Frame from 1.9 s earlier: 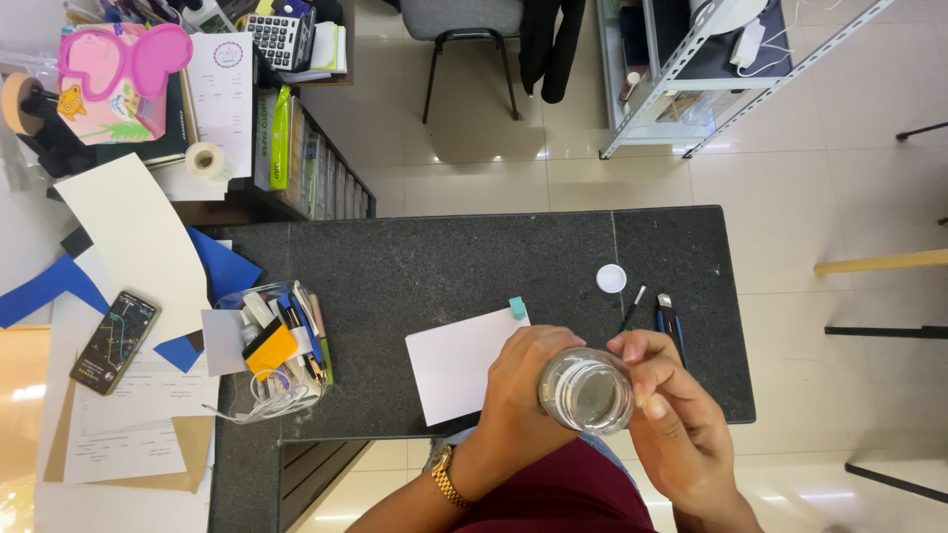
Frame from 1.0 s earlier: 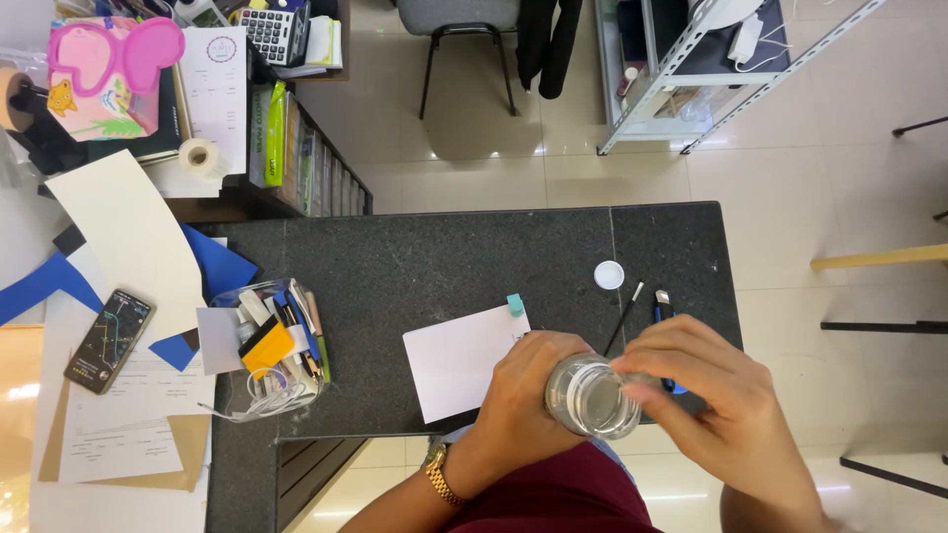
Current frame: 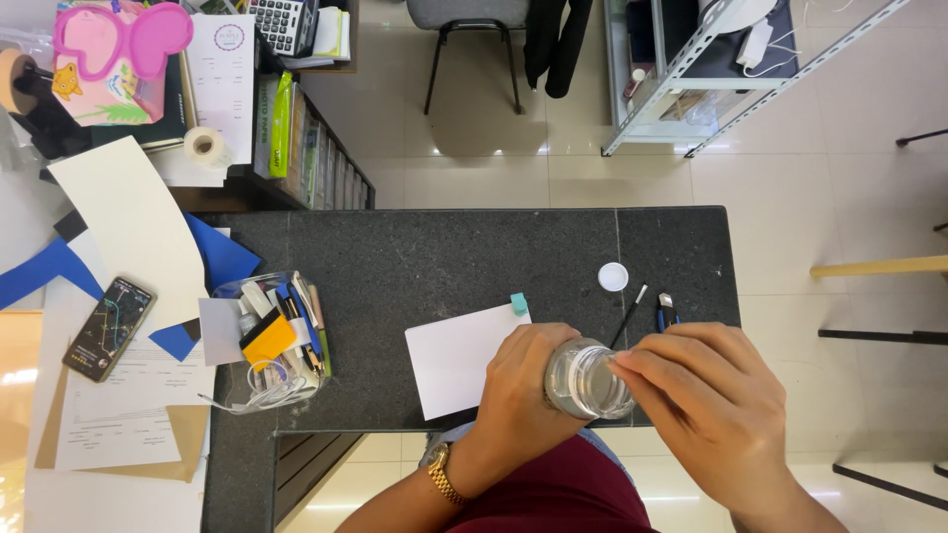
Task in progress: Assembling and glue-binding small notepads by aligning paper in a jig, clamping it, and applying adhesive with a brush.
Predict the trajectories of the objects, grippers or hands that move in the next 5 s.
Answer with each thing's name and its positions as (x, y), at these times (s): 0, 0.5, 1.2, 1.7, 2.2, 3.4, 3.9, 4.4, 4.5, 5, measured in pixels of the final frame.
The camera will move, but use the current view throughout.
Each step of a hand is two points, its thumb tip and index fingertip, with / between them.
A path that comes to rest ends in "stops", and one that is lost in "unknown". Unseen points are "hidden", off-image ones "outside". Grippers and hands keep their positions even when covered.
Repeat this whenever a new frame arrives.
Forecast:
clear glue jar: (585, 381) (585, 376) (586, 372) (587, 375) (581, 369) (581, 374) (571, 368) (564, 361) (563, 361) (554, 356)
small scrap of dried glue: hidden hidden hidden (625, 430) (613, 407) (559, 405) (619, 419) (680, 413) (707, 382) (718, 314)
right hand: (620, 360)/(629, 360) (616, 352)/(626, 360) (624, 388)/(633, 393) (668, 432)/(664, 444) (636, 416)/(641, 401) (615, 405)/(612, 420) (700, 426)/(693, 441) (729, 413)/(754, 396) (726, 389)/(754, 363) (726, 313)/(713, 301)

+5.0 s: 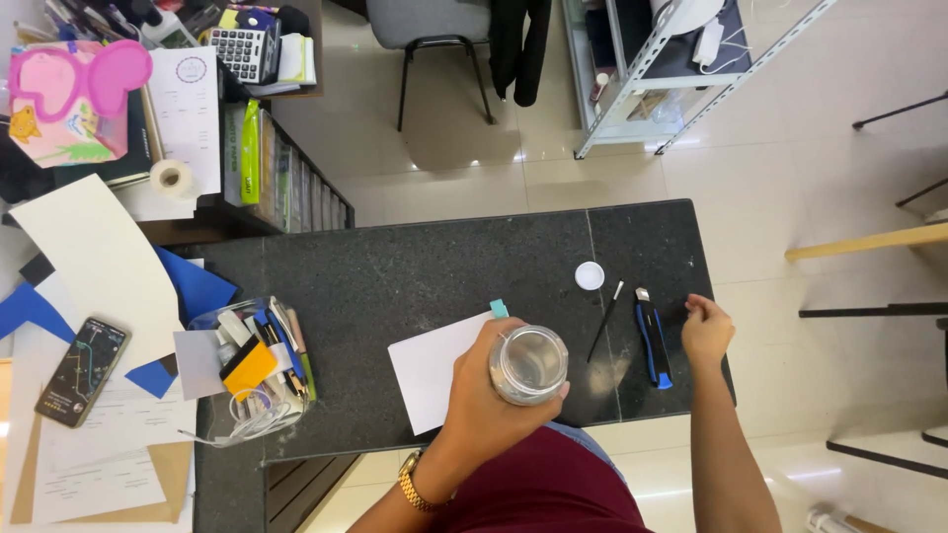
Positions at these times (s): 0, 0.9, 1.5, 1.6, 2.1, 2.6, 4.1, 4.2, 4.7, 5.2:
clear glue jar: (527, 366) (524, 359) (540, 362) (540, 364) (541, 376) (497, 364) (587, 421) (588, 446) (584, 520) (596, 466)
white jar lid: (590, 275) (590, 275) (590, 275) (590, 275) (590, 275) (588, 274) (618, 402) (625, 415) (613, 486) (627, 435)
left hand: (567, 390)/(535, 335) (565, 382)/(528, 326) (565, 375)/(519, 326) (569, 379)/(520, 327) (573, 392)/(523, 333) (540, 376)/(484, 323) (608, 473)/(608, 416) (604, 496)/(629, 424) (508, 450)/(547, 510) (613, 503)/(642, 443)
right hand: (703, 307)/(689, 295) (700, 309)/(710, 336) (564, 386)/(577, 343) (574, 383)/(579, 349) (607, 368)/(598, 357) (578, 285)/(585, 251) (642, 440)/(599, 418) (662, 455)/(613, 438) (675, 477)/(623, 470) (670, 468)/(616, 444)

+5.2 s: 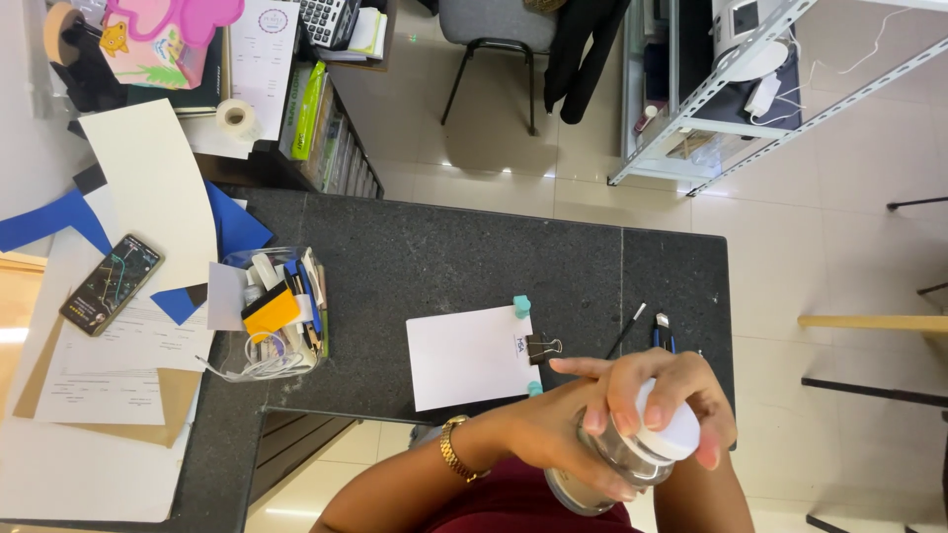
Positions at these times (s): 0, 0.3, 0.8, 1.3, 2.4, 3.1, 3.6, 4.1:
clear glue jar: (615, 456) (619, 419) (611, 443) (608, 380) (607, 283) (620, 274) stops
white jar lid: (664, 422) (660, 389) (660, 431) (637, 368) (619, 278) (636, 268) stops
white paper stack with teal clamps and black binder clip: (474, 357) (474, 357) (474, 357) (474, 357) (474, 357) (480, 349) (485, 363) (481, 436)
left hand: (630, 491)/(664, 443) (641, 455)/(639, 424) (636, 488)/(663, 436) (631, 415)/(622, 370) (533, 315)/(509, 256) (503, 346)/(501, 302) (504, 339)/(500, 320) (451, 389)/(448, 376)
right hand: (701, 460)/(652, 427) (656, 420)/(629, 363) (645, 435)/(603, 429) (629, 366)/(589, 333) (605, 267)/(614, 263) (647, 295)/(668, 279) unknown

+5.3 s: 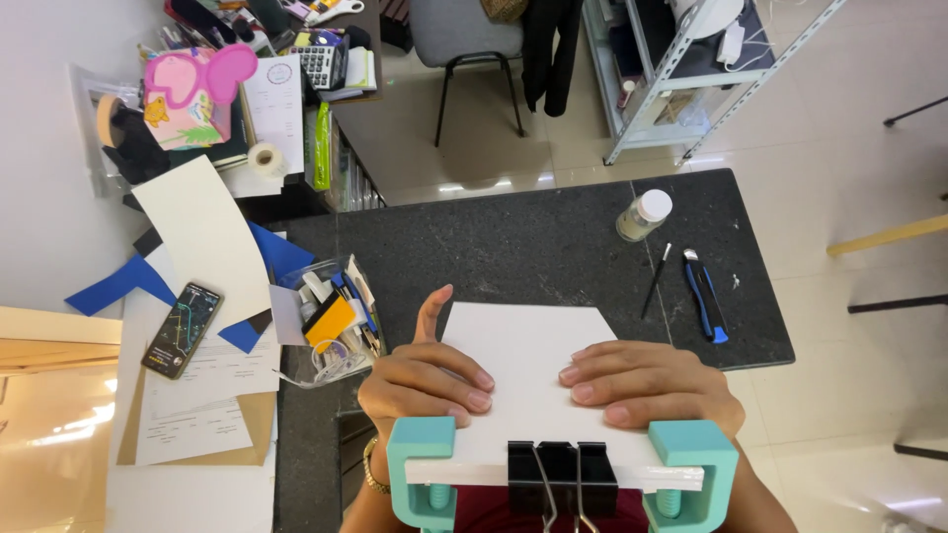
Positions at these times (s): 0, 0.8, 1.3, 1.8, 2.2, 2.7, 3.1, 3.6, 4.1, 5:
white paper stack with teal clamps and black binder clip: (533, 403) (534, 397) (517, 391) (513, 393) (545, 386) (575, 418) (578, 415) (607, 384) (670, 306) (671, 241)
left hand: (443, 414)/(466, 419) (437, 399)/(452, 396) (427, 394)/(443, 376) (422, 373)/(443, 370) (469, 387)/(497, 377) (520, 436)/(556, 417) (523, 437)/(562, 417) (544, 392)/(556, 367) (586, 351)/(586, 321) (632, 251)/(624, 243)
right hand: (643, 429)/(604, 413) (571, 451)/(559, 428) (546, 463)/(514, 420) (546, 452)/(514, 406) (648, 423)/(612, 378) (705, 428)/(657, 403) (706, 404)/(664, 397) (704, 437)/(671, 358) (746, 304)/(751, 270) (703, 252)/(712, 239)

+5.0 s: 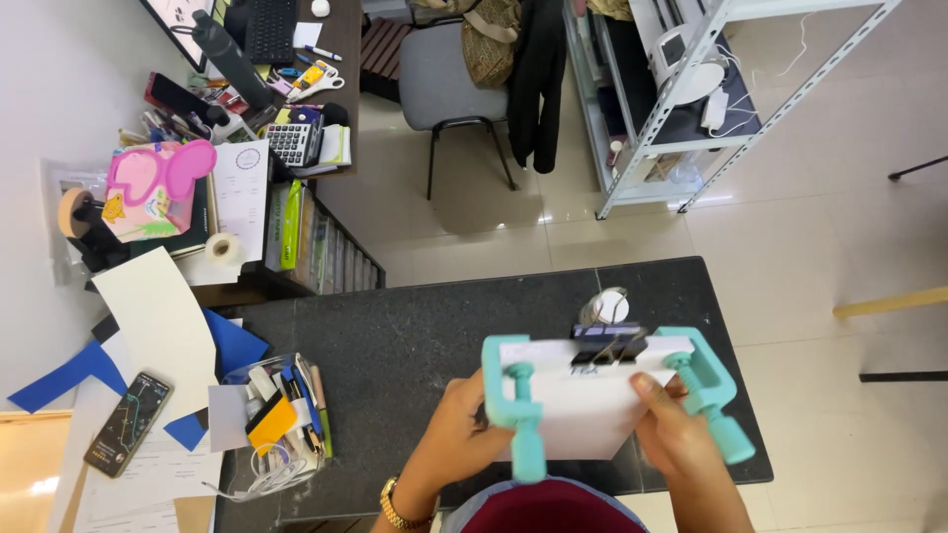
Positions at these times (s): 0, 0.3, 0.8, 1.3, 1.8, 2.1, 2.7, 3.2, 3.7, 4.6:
white paper stack with teal clamps and black binder clip: (585, 388) (590, 405) (591, 439) (583, 466) (582, 478) (583, 473) (606, 472) (612, 475) (632, 477) (583, 430)
left hand: (532, 411)/(526, 398) (558, 418)/(557, 390) (504, 471)/(558, 435) (533, 490)/(571, 486) (545, 495)/(564, 500) (543, 511)/(556, 515) (559, 481)/(588, 471) (578, 483)/(602, 474) (608, 488)/(625, 473) (555, 434)/(524, 433)
right hand: (640, 377)/(652, 361) (631, 405)/(628, 379) (674, 447)/(639, 425) outside/(631, 465) (671, 500)/(634, 487) (650, 505)/(632, 501) (704, 515)/(646, 454) (701, 473)/(657, 456) (718, 485)/(675, 452) (616, 432)/(632, 399)

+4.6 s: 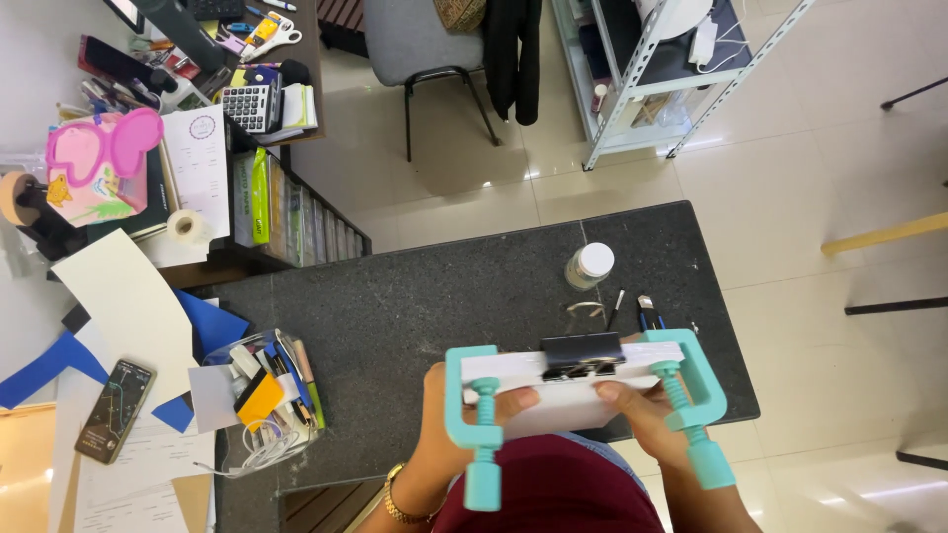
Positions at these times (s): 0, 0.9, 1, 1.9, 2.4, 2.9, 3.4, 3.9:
white paper stack with teal clamps and black binder clip: (567, 388) (491, 440) (485, 440) (462, 437) (519, 347) (510, 372) (511, 385) (523, 394)
left hand: (536, 396)/(505, 397) (432, 425)/(474, 398) (415, 433)/(467, 402) (407, 431)/(451, 395) (503, 318)/(486, 312) (499, 356)/(488, 342) (496, 380)/(487, 363) (511, 394)/(506, 368)
right hand: (602, 387)/(617, 353) outside/(519, 435) (533, 524)/(512, 438) outside/(490, 433) (532, 303)/(537, 300) (513, 346)/(518, 308) (547, 390)/(532, 339) (537, 395)/(532, 371)

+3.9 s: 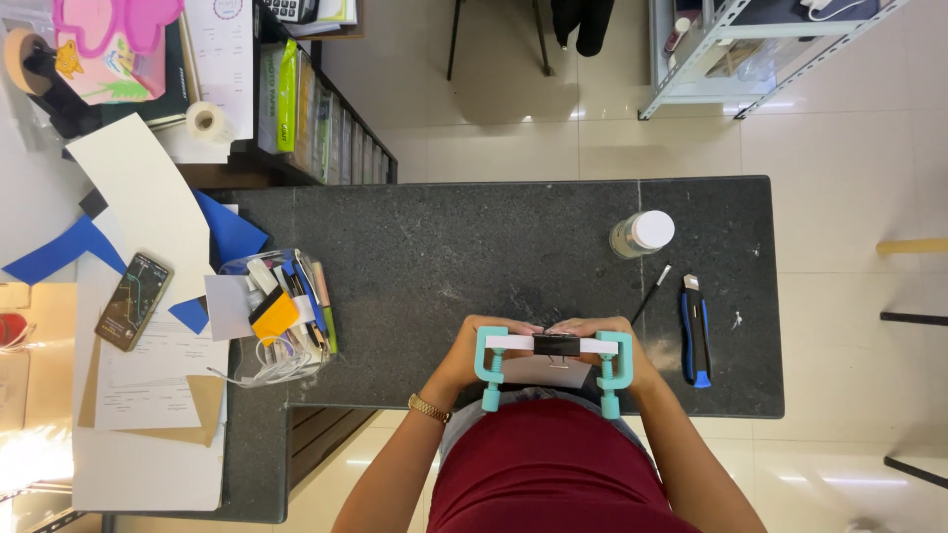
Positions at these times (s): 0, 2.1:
white paper stack with teal clamps and black binder clip: (550, 360) (525, 341)
left hand: (539, 359)/(538, 331) (503, 357)/(503, 332)
right hand: (564, 362)/(562, 337) outside

